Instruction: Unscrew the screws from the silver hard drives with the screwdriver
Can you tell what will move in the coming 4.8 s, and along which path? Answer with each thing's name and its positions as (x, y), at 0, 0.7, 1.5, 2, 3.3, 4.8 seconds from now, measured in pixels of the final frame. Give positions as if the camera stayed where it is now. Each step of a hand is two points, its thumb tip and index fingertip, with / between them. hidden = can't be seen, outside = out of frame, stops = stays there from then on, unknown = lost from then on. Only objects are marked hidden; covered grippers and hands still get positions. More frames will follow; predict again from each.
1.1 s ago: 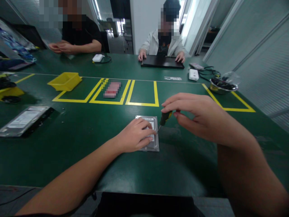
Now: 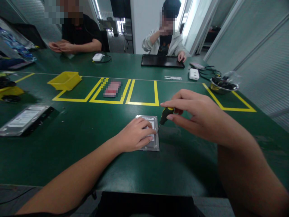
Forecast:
black and yellow screwdriver: (164, 118) (164, 118) (164, 118) (166, 117) (168, 105) (169, 117)
left hand: (152, 138)/(156, 133) (153, 138)/(156, 134) (153, 138)/(156, 134) (153, 139)/(156, 134) (142, 122)/(145, 119) (149, 153)/(157, 130)
right hand: (170, 116)/(161, 107) (168, 117)/(162, 110) (168, 116)/(160, 110) (172, 115)/(165, 108) (169, 105)/(167, 105) (168, 121)/(167, 112)

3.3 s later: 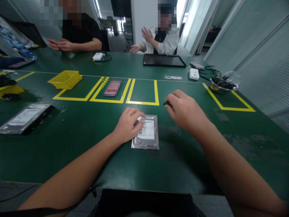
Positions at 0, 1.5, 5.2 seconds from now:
black and yellow screwdriver: (168, 104) (169, 116) (171, 122)
left hand: (143, 121)/(145, 118) (149, 151)/(157, 129) (150, 149)/(156, 128)
right hand: (169, 104)/(167, 104) (168, 120)/(167, 112) (228, 125)/(229, 126)

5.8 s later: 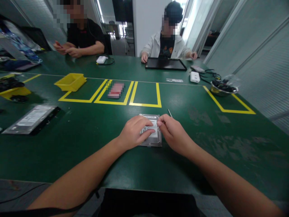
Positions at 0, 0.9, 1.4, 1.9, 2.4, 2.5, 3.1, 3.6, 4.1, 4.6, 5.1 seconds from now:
left hand: (154, 131)/(152, 127) (149, 128)/(152, 126) (146, 123)/(146, 126) (149, 125)/(148, 127) (137, 131)/(138, 132) (135, 131)/(137, 132) (138, 135)/(140, 137) (137, 143)/(139, 146) (137, 143)/(139, 147) (138, 144)/(138, 148) (138, 144)/(137, 145)
right hand: (159, 123)/(159, 127) (156, 132)/(150, 128) (153, 143)/(151, 143) (153, 145)/(153, 146) (153, 145)/(152, 146) (153, 146)/(152, 146) (153, 146)/(151, 146) (153, 145)/(150, 145) (152, 146)/(151, 146) stops

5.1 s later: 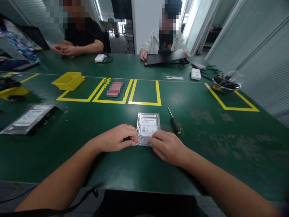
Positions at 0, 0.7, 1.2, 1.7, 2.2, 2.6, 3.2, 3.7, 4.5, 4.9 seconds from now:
black and yellow screwdriver: (174, 122) (174, 120) (174, 120) (184, 99) (156, 110) (134, 125) (133, 126) (132, 127) (132, 129) (130, 130)
right hand: (153, 144)/(152, 145) (174, 122)/(177, 119) (174, 125)/(176, 121) (186, 102)/(194, 97) (165, 103)/(157, 88) (133, 129)/(129, 119) (132, 127)/(129, 120) (130, 129)/(128, 121) (131, 133)/(128, 130) (138, 131)/(125, 128)

